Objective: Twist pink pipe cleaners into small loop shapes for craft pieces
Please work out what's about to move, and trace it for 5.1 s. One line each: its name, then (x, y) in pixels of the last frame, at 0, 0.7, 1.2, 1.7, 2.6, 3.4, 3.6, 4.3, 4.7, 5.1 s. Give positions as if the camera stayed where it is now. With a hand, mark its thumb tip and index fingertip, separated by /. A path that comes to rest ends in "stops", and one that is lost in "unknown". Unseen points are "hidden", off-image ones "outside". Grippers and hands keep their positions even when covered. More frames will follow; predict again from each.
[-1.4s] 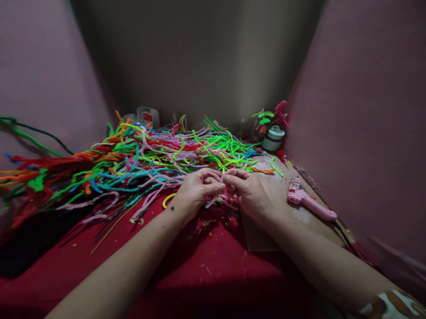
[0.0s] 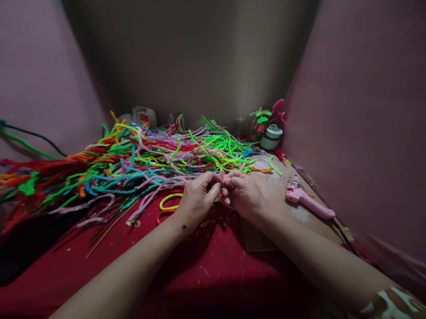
left hand: (221, 183)/(224, 186) (223, 180)/(216, 184) (223, 183)/(217, 187) (226, 181)/(218, 192) (224, 182)/(220, 185) (222, 184)/(225, 185) (219, 179)/(221, 183) (218, 186)/(217, 191) (209, 169)/(208, 167) (218, 186)/(222, 195)
right hand: (225, 183)/(227, 181) (224, 180)/(224, 179) (225, 172)/(223, 181) (223, 174)/(221, 177) (222, 177)/(222, 181) (221, 180)/(226, 184) (222, 178)/(222, 182) (222, 181)/(224, 186) (225, 178)/(228, 181) (223, 183)/(223, 184)

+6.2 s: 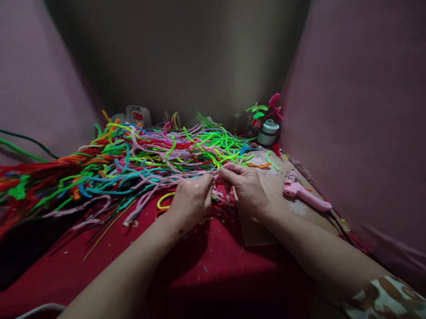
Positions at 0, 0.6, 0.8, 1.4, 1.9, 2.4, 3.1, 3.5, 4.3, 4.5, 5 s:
twisted pink pipe cleaner: (216, 175) (216, 177) (215, 175) (245, 164) (254, 169) stops
long pink pipe cleaner: hidden hidden hidden hidden hidden (177, 160) (110, 122) (109, 130) (206, 163) (206, 165) (199, 167)
left hand: (214, 185)/(215, 190) (214, 183)/(209, 194) (215, 182)/(209, 193) (239, 170)/(231, 178) (247, 158)/(246, 161) (176, 176)/(181, 177) (119, 137)/(119, 139) (115, 124)/(107, 128) (203, 161)/(200, 166) (202, 161)/(199, 166) (207, 165)/(207, 165)
right hand: (220, 170)/(220, 180) (223, 169)/(221, 178) (226, 163)/(219, 175) (208, 207)/(221, 217) (211, 198)/(225, 210) (215, 179)/(213, 183) (206, 193)/(195, 186) (200, 194)/(193, 189) (213, 161)/(210, 162) (212, 165)/(211, 163) (206, 184)/(207, 187)

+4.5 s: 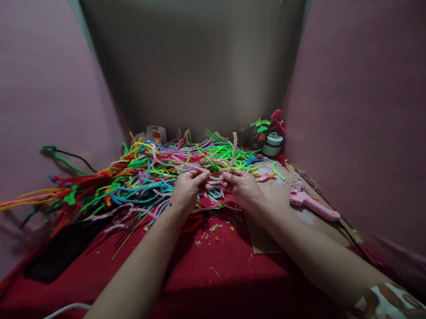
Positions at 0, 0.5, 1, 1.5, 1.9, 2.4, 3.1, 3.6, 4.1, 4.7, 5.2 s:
long pink pipe cleaner: (216, 175) (210, 178) (209, 177) (207, 176) (199, 173) (197, 173) (201, 176) (201, 182) (209, 181) (219, 183) (215, 185)
left hand: (213, 172)/(210, 177) (217, 175)/(217, 176) (216, 176)/(212, 177) (213, 172)/(208, 177) (201, 166)/(197, 168) (194, 162)/(198, 166) (194, 169)/(193, 165) (194, 167)/(193, 171) (212, 178)/(207, 182) (192, 221)/(191, 231) (190, 211)/(200, 206)
right hand: (221, 175)/(220, 173) (216, 192)/(216, 195) (214, 185)/(212, 189) (213, 186)/(212, 183) (210, 193)/(215, 195) (209, 194)/(212, 198) (214, 192)/(222, 192) (211, 197)/(216, 198) (212, 185)/(213, 189) (217, 179)/(222, 185) (214, 185)/(218, 188)

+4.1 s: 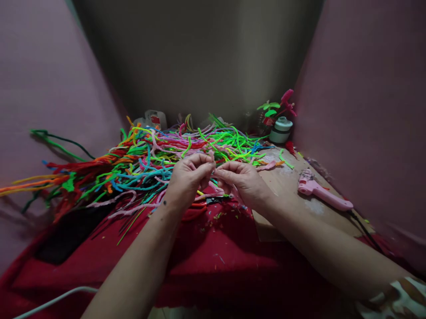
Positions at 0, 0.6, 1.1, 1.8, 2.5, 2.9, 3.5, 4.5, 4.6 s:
long pink pipe cleaner: (214, 168) (224, 170) (220, 173) (222, 168) (224, 170) (225, 170) (224, 170) (219, 165) (220, 168)
scissors with yellow and red handles: (199, 203) (199, 203) (198, 201) (192, 210) (188, 187) (190, 187) (194, 192) (195, 204) (195, 204)
left hand: (216, 165)/(211, 169) (196, 208)/(194, 218) (193, 199)/(203, 194) (189, 210)/(184, 213) (172, 200)/(178, 202) (175, 197)/(180, 202) (178, 201)/(185, 202) (212, 168)/(214, 168) (221, 167)/(221, 171)
right hand: (216, 172)/(218, 177) (222, 166)/(227, 173) (218, 172)/(222, 176) (221, 168)/(222, 170) (220, 171)/(219, 171) (221, 172)/(222, 173) (221, 172)/(224, 175) (222, 165)/(220, 172) (220, 168)/(222, 176)

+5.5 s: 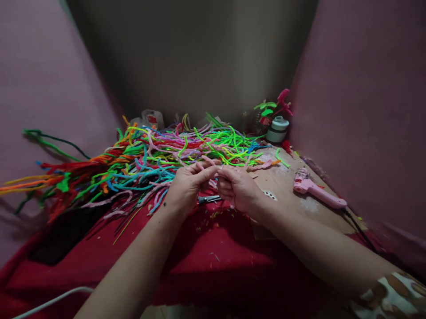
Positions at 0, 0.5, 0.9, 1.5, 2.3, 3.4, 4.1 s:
long pink pipe cleaner: (216, 168) (205, 173) (204, 169) (201, 173) (208, 178) (214, 178) (212, 164)
left hand: (218, 170)/(217, 168) (204, 160)/(197, 166) (213, 172)/(211, 171) (202, 162)/(198, 171) (212, 170)/(205, 179) (211, 179)/(207, 182) (211, 172)/(211, 171)
right hand: (216, 168)/(223, 179) (206, 181)/(202, 186) (207, 181)/(206, 184) (203, 185)/(202, 192) (207, 184)/(207, 185) (211, 182)/(217, 189) (215, 171)/(216, 179)

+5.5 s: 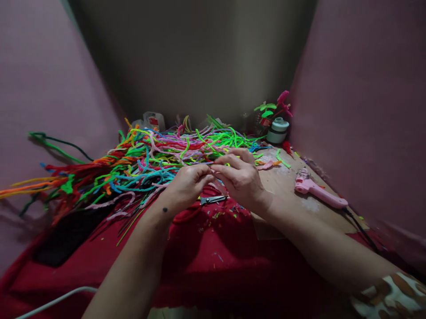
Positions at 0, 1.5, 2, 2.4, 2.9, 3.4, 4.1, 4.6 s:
long pink pipe cleaner: (212, 170) (214, 173) (213, 175) (213, 175) (213, 182) (222, 171) stops
left hand: (215, 177)/(211, 186) (216, 172)/(217, 176) (215, 167)/(213, 173) (216, 166)/(213, 171) (216, 170)/(213, 175) (215, 172)/(215, 166) (222, 178)/(225, 180) (216, 181)/(218, 183)
right hand: (216, 173)/(212, 173) (211, 181)/(213, 186) (209, 182)/(216, 194) (208, 178)/(214, 191) (212, 175)/(211, 187) (220, 172)/(223, 173) (225, 175)/(229, 180) (225, 177)/(230, 182)

